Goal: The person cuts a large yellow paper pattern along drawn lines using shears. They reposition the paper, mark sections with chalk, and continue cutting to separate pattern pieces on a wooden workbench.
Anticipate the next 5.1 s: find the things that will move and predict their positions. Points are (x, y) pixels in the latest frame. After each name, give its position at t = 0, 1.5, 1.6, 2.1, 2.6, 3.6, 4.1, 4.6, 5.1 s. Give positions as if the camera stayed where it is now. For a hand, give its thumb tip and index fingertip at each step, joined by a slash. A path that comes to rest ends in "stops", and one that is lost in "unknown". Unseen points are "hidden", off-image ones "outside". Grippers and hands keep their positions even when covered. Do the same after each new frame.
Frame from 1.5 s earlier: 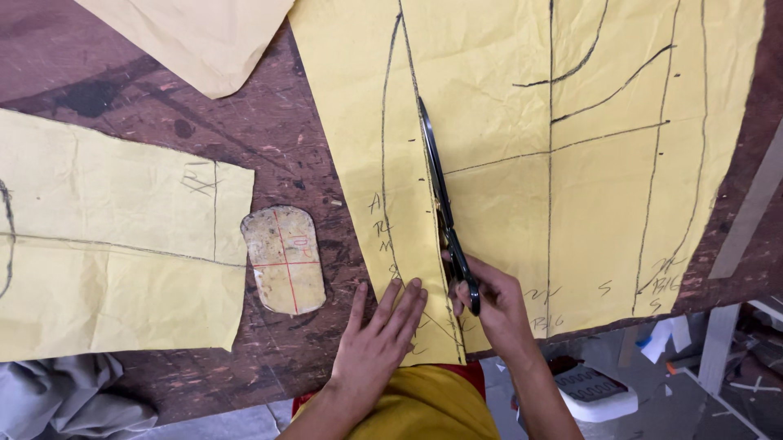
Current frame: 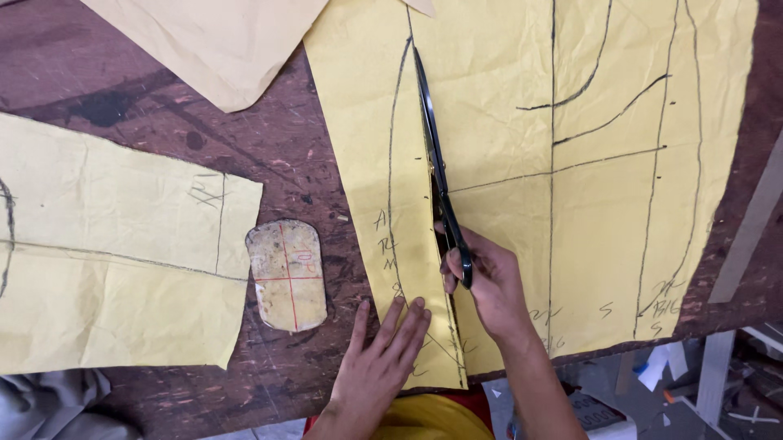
black tailor's shears: (440, 183) (442, 156) (440, 155) (443, 146) (446, 137) (520, 231) (560, 356) (696, 293) outside
left hand: (404, 367)/(424, 316) (422, 356)/(427, 317) (423, 356)/(427, 317) (423, 354)/(426, 316) (424, 352)/(428, 316) (427, 343)/(436, 290) (315, 334)/(275, 308) (387, 325)/(387, 298) (517, 311)/(523, 281)
right hand: (450, 257)/(438, 231) (455, 226)/(439, 204) (453, 225)/(437, 203) (457, 222)/(442, 197) (460, 215)/(443, 187) (530, 303)/(507, 272) (561, 425)/(539, 396) (671, 340)/(657, 329) outside

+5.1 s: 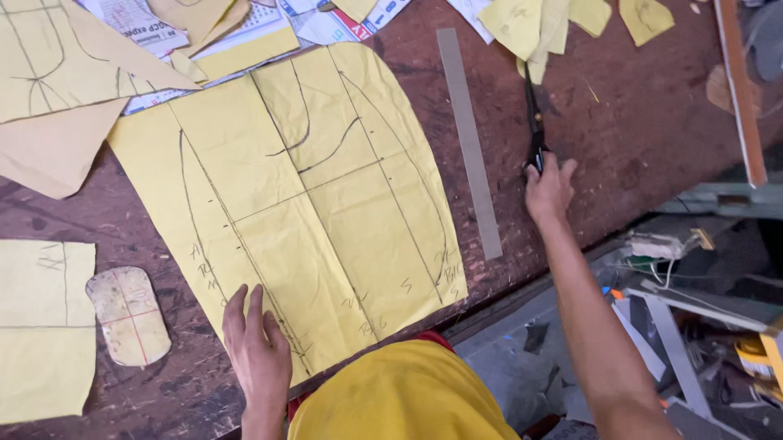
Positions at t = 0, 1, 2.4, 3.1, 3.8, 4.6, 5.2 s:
small dark marking chalk: hidden hidden (175, 269) (192, 290) (192, 304) (182, 302) (187, 290)
left hand: (267, 314)/(257, 286) (291, 332)/(283, 300) (184, 314)/(149, 252) (183, 313)/(148, 251) (170, 324)/(152, 258) (187, 326)/(164, 270) (189, 326)/(165, 270)
right hand: (530, 167)/(545, 152) (491, 197)/(491, 191) (178, 276)/(174, 274) (190, 289)/(187, 285) (193, 308)/(189, 305) (185, 305)/(181, 303) (192, 296)/(187, 296)

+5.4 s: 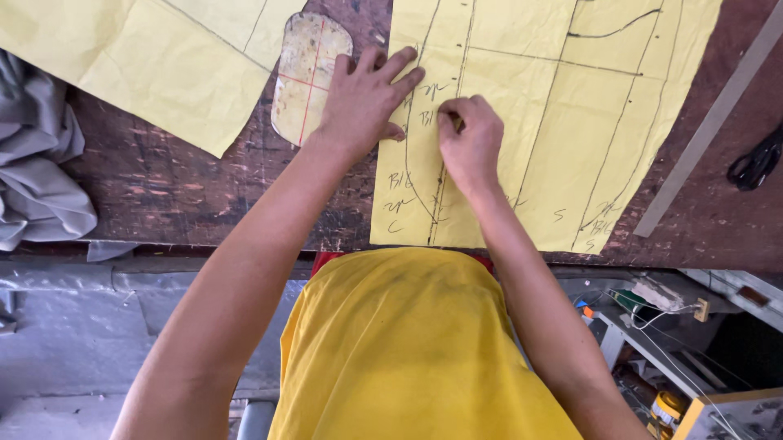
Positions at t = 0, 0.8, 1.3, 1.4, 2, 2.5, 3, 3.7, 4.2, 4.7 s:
black tailor's shears: (761, 156) (761, 156) (761, 156) (761, 156) (761, 156) (761, 156) (761, 156) (761, 156) (761, 156) outside
narrow yellow paper pattern strip: (425, 86) (425, 86) (425, 86) (425, 86) (425, 86) (410, 91) (403, 79) (391, 118) (419, 141) (425, 178)
small dark marking chalk: (443, 111) (428, 147) (531, 154) (559, 179) (708, 244) (757, 206) (754, 185) hidden hidden hidden
left hand: (394, 145)/(419, 72) (393, 144)/(418, 70) (393, 140)/(414, 69) (395, 127)/(413, 69) (480, 220)/(497, 188) (452, 204)/(436, 167) (474, 201)/(444, 182) (389, 236)/(376, 212) (482, 189)/(448, 165) (452, 219)/(437, 198)
right hand: (441, 121)/(440, 117) (429, 149)/(428, 145) (530, 156)/(532, 151) (559, 180)/(564, 175) (707, 247)/(707, 238) (763, 211)/(758, 200) (755, 201)/(758, 192) (758, 208)/(765, 197) (774, 207)/outside outside

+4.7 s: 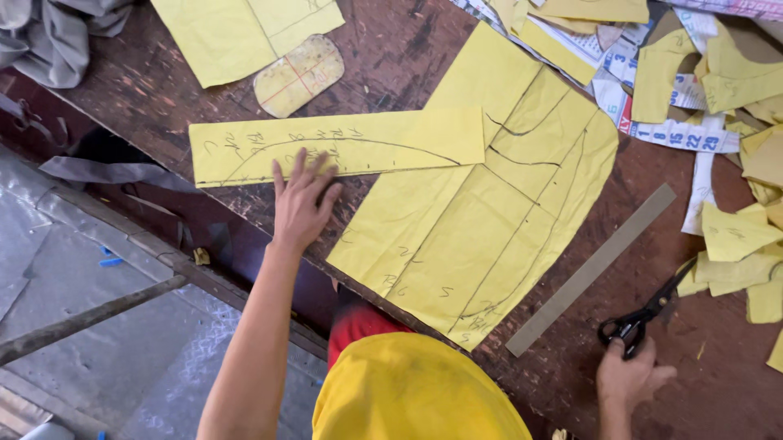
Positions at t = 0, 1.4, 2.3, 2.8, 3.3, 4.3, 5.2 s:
black tailor's shears: (652, 308) (489, 248) (496, 242) (498, 233) (505, 230) (512, 212) (512, 210)
narrow yellow paper pattern strip: (336, 147) (335, 141) (369, 139) (369, 139) (378, 135) (370, 135) (360, 141)
left hand: (339, 183)/(336, 160) (400, 165)/(373, 147) (402, 166)/(374, 147) (400, 170)/(373, 148) (403, 171)/(375, 151) (394, 170)/(379, 153) (397, 183)/(362, 160)
right hand: (614, 336)/(648, 335) (514, 267)/(498, 263) (522, 261)/(507, 249) (528, 254)/(513, 240) (537, 246)/(519, 231) (541, 227)/(521, 213) (532, 224)/(519, 214)

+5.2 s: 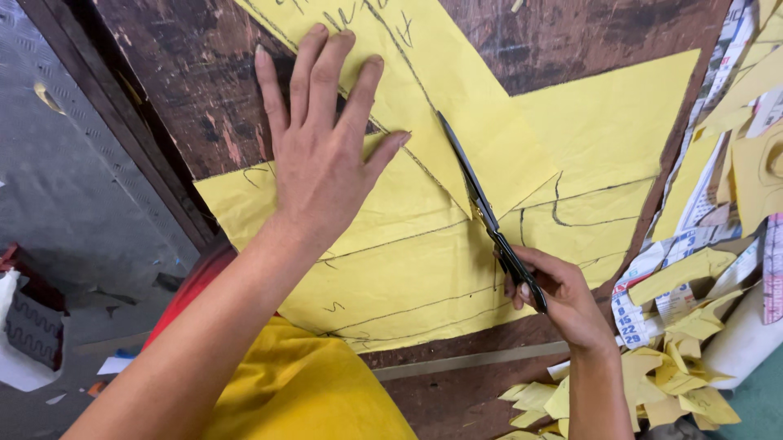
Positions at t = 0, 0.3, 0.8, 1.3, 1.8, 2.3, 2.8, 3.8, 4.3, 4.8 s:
black tailor's shears: (488, 216) (489, 217) (489, 215) (489, 192) (484, 181) (487, 176) (480, 158) (470, 127) (475, 111) (474, 88)
narrow yellow paper pattern strip: (398, 61) (384, 54) (387, 38) (360, 0) (358, 5) (364, 21) (366, 26) (363, 29) (372, 17) (372, 17)
left hand: (397, 142)/(367, 71) (406, 146)/(373, 64) (415, 155)/(363, 44) (415, 150)/(352, 31) (417, 150)/(356, 34) (387, 110)/outside (389, 117)/outside (390, 121)/(318, 2) (394, 119)/outside (393, 117)/outside
right hand: (516, 288)/(504, 252) (515, 290)/(505, 255) (510, 286)/(503, 252) (512, 271)/(505, 234) (507, 254)/(503, 220) (509, 250)/(503, 219) (507, 232)/(499, 200) (506, 202)/(496, 172) (514, 179)/(506, 147) (520, 153)/(510, 122)

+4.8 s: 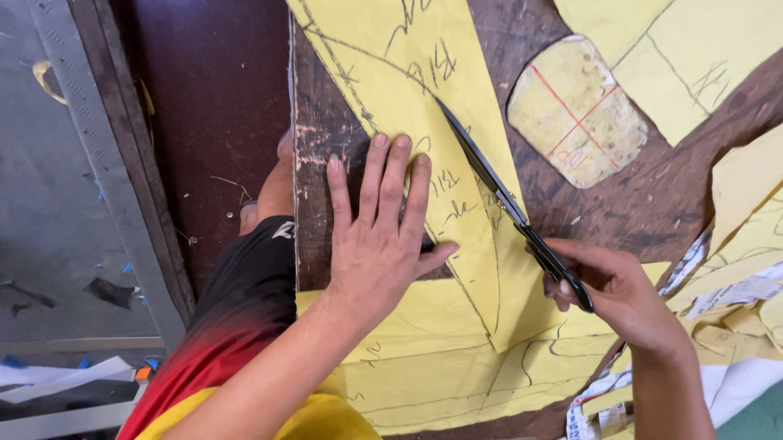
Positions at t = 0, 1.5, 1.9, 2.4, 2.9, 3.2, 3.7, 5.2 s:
black tailor's shears: (514, 210) (537, 188) (533, 196) (527, 187) (525, 184) (516, 187) (556, 175) (509, 318)
narrow yellow paper pattern strip: (455, 183) (455, 183) (455, 183) (455, 183) (455, 183) (455, 183) (455, 183) (533, 56)
left hand: (454, 248)/(419, 155) (452, 259)/(432, 168) (450, 272)/(436, 185) (449, 276)/(443, 190) (452, 277)/(451, 193) (450, 280)/(451, 198) (448, 272)/(447, 194) (481, 86)/outside
right hand: (558, 286)/(543, 245) (616, 250)/(591, 210) (615, 254)/(588, 216) (605, 253)/(577, 209) (605, 245)/(579, 204) (593, 253)/(570, 209) (601, 261)/(577, 216) (474, 318)/(489, 324)

